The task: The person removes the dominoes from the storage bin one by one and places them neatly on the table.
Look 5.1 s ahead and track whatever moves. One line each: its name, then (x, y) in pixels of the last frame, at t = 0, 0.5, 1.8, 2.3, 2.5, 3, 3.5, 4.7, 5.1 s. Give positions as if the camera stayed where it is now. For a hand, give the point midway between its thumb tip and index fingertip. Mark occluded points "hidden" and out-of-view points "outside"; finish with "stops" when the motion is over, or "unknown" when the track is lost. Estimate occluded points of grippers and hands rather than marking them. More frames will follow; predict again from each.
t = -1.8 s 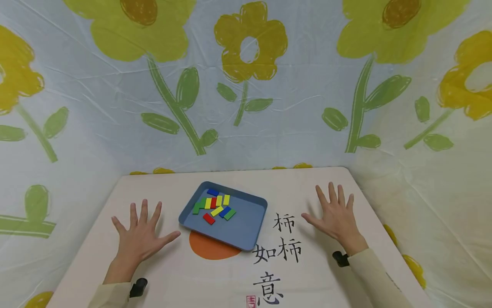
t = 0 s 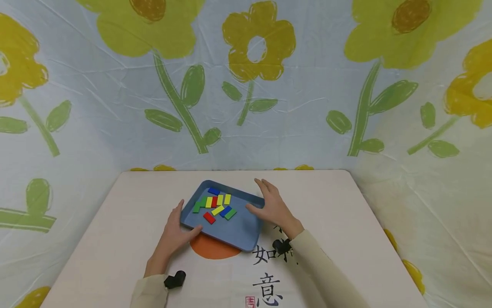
green domino: (231, 214) (231, 214) hidden (231, 213) (232, 212) (232, 212) (233, 211) (271, 194) (279, 198)
right hand: (251, 194) (234, 194) (229, 207) (227, 211) (227, 211) (230, 214) (231, 213) (270, 194) (277, 198)

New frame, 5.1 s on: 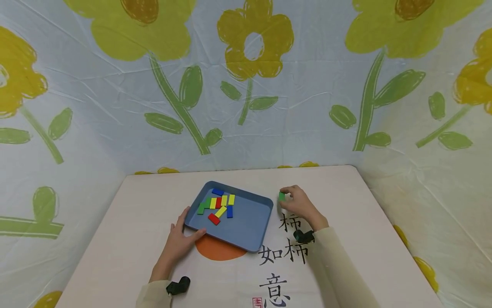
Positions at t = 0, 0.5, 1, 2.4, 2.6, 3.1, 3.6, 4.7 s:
right hand: (281, 198) (281, 206) (280, 207) (277, 194) (268, 189) (241, 191) (230, 204) (225, 213)

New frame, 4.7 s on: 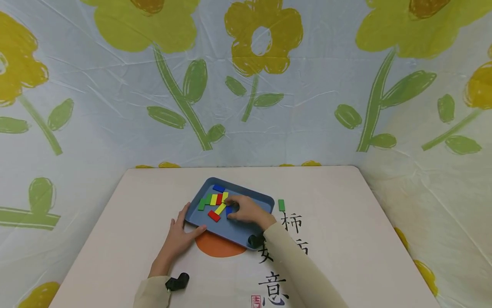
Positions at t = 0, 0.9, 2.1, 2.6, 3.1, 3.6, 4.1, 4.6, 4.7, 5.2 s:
blue domino: (230, 210) (230, 211) (250, 200) (268, 197) (286, 201) (288, 204) stops
right hand: (226, 210) (228, 213) (248, 202) (268, 199) (286, 202) (289, 205) stops

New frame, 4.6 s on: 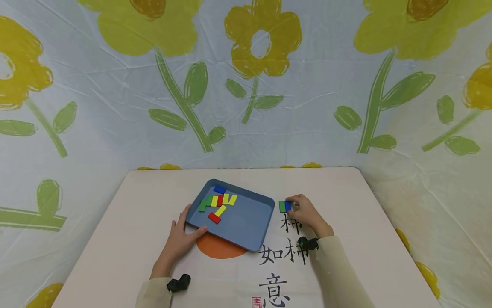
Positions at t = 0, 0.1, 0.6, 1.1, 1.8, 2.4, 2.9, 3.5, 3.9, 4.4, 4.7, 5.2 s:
right hand: (288, 207) (288, 207) (288, 207) (284, 199) (254, 189) (234, 195) (230, 200) (226, 203) (225, 206) (229, 204) (229, 205) (229, 208)

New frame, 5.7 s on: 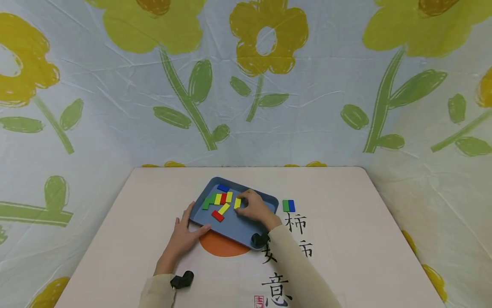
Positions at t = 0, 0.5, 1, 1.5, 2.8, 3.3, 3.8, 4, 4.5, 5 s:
yellow domino: (238, 203) (251, 198) (280, 197) (295, 202) stops
right hand: (236, 205) (250, 201) (279, 198) (296, 203) (298, 207) (298, 206) (296, 198) (291, 194) (266, 186) (240, 192)

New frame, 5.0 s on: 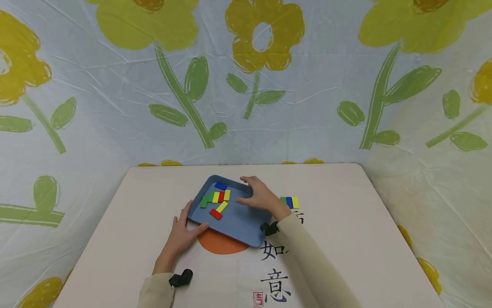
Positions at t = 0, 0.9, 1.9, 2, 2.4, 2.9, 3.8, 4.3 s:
yellow domino: (227, 195) (227, 195) (231, 198) (232, 197) (241, 195) (263, 191) (284, 194) (296, 198)
right hand: (238, 190) (227, 195) (231, 199) (232, 199) (242, 196) (264, 192) (284, 195) (297, 199)

